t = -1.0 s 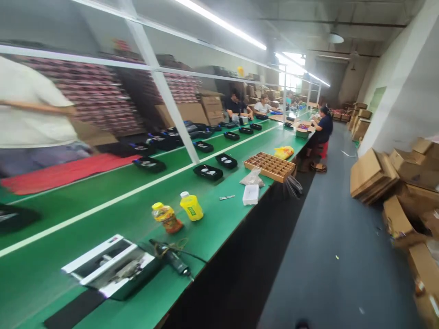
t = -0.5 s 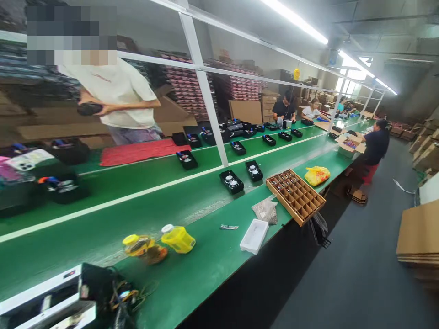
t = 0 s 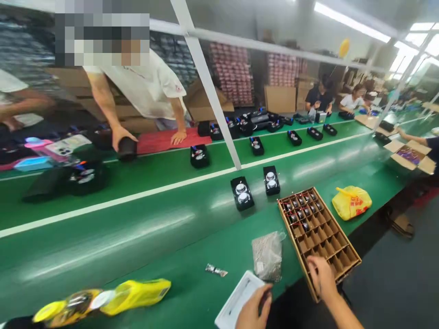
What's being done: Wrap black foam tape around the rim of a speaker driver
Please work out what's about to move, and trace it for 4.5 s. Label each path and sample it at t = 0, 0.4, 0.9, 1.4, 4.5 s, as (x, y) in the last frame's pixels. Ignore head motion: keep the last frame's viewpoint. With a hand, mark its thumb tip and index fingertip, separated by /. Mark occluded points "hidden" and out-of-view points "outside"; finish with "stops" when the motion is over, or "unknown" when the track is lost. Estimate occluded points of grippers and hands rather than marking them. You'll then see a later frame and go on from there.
left hand: (266, 297)/(273, 288) (282, 232)/(284, 223) (293, 222)/(293, 217) (291, 221)/(291, 217) unknown
right hand: (308, 262)/(305, 261) (297, 226)/(300, 226) (304, 213)/(306, 215) (299, 213)/(301, 212) unknown

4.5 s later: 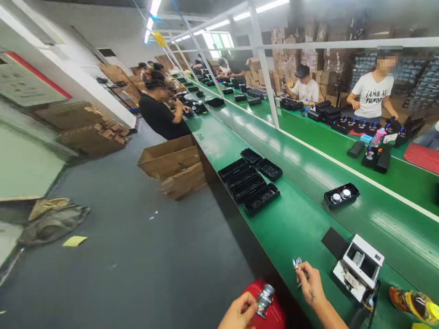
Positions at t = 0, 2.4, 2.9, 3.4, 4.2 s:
square-framed speaker driver with red wire: (298, 268) (297, 239) stops
black foam tape sheet: (335, 243) (335, 243) (328, 245) (321, 240) (308, 247)
right hand: (296, 270)/(293, 278) (308, 241)/(312, 227) (328, 243)/(329, 234) (318, 224)/(322, 228) (318, 229)/(318, 226)

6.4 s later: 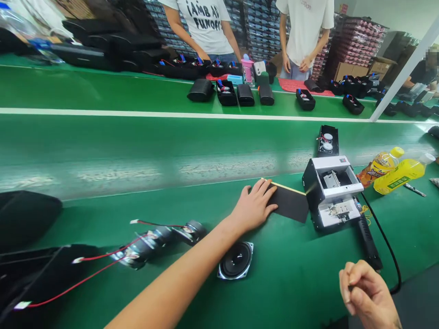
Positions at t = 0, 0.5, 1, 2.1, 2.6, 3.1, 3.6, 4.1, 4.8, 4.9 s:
square-framed speaker driver with red wire: (235, 260) (235, 260) (235, 260) (252, 267) (251, 270) (252, 268) (251, 268) (251, 266) (249, 274) (248, 275)
thin black foam tape strip: (350, 289) (336, 299) (332, 308) (249, 253) (247, 256) (247, 254) (247, 253) (256, 248) (249, 256) (248, 257)
left hand: (273, 205)/(275, 191) (286, 202)/(273, 195) (249, 236)/(255, 217) (253, 259)/(259, 257) (256, 258)/(255, 269) (255, 259)/(255, 269) (255, 260)/(258, 267) (246, 251)/(260, 254) (241, 257)/(255, 260) (239, 259)/(253, 263)
right hand: (359, 295)/(352, 291) (342, 304)/(330, 294) (330, 307)/(325, 312) (253, 251)/(249, 256) (253, 251)/(251, 257) (252, 251)/(250, 255) (252, 249)/(250, 254) (258, 248)/(260, 254) (254, 254)/(262, 263) (253, 255)/(260, 264)

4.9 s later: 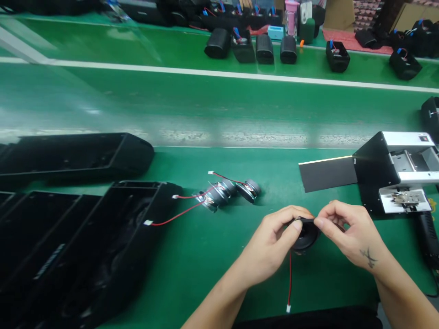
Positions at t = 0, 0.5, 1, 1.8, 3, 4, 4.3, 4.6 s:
square-framed speaker driver with red wire: (305, 235) (307, 269) (315, 302) (315, 314) (313, 308) (314, 309) (315, 315) (313, 316)
thin black foam tape strip: (309, 220) (317, 254) (325, 288) (328, 300) (327, 295) (323, 300) (324, 296) (320, 295)
left hand: (304, 221)/(314, 226) (304, 257)/(310, 256) (314, 294)/(318, 290) (319, 305)/(313, 302) (325, 301)/(307, 302) (315, 306)/(326, 290) (311, 307)/(323, 289) (309, 303)/(320, 293)
right hand: (315, 219)/(320, 229) (331, 252)/(332, 263) (338, 288)/(342, 303) (342, 299)/(342, 318) (325, 302)/(324, 294) (336, 310)/(341, 317) (340, 290)/(345, 304) (336, 288)/(339, 299)

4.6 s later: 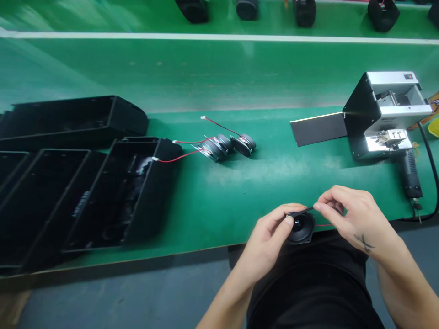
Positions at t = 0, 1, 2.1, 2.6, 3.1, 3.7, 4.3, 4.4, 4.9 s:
square-framed speaker driver with red wire: (300, 228) (298, 226) (300, 228) (305, 237) stops
thin black foam tape strip: (305, 211) (303, 209) (305, 215) (309, 218) (310, 220) stops
left hand: (295, 215)/(306, 213) (295, 212)/(297, 215) (297, 213)/(305, 211) (304, 226)/(313, 221) (303, 225)/(310, 226) (306, 222)/(307, 227) (308, 222)/(302, 228) (308, 223)/(301, 228) (303, 224)/(303, 223)
right hand: (317, 204)/(321, 213) (311, 204)/(314, 213) (315, 211)/(321, 222) (320, 210)/(319, 220) (319, 213)/(320, 224) (319, 217)/(323, 229) (316, 220)/(322, 232) (316, 221)/(320, 232) (316, 223)/(312, 227)

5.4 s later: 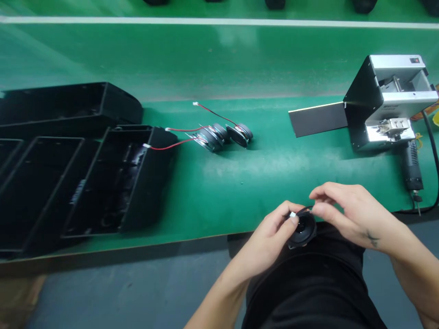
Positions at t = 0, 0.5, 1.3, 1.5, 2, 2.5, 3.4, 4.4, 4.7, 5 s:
square-framed speaker driver with red wire: (303, 229) (302, 230) (305, 229) (304, 228) (304, 227) (303, 224) (292, 225) (287, 227) (289, 224) (279, 184)
thin black foam tape strip: (306, 209) (304, 213) (306, 213) (308, 212) (309, 212) (308, 213) (305, 222) (300, 225) (294, 210) (283, 168)
left hand: (303, 214)/(307, 217) (299, 215)/(309, 215) (302, 215)/(306, 220) (302, 214)/(305, 219) (303, 212)/(302, 217) (306, 213)/(301, 218) (300, 223)/(292, 226) (297, 226)/(287, 233) (288, 208)/(290, 211) (269, 174)/(279, 171)
right hand: (311, 207)/(312, 204) (312, 207)/(315, 215) (313, 209)/(314, 219) (317, 209)/(319, 220) (319, 209)/(324, 222) (318, 210)/(322, 223) (311, 225)/(316, 236) (308, 225)/(317, 238) (311, 214)/(313, 216) (309, 175)/(307, 180)

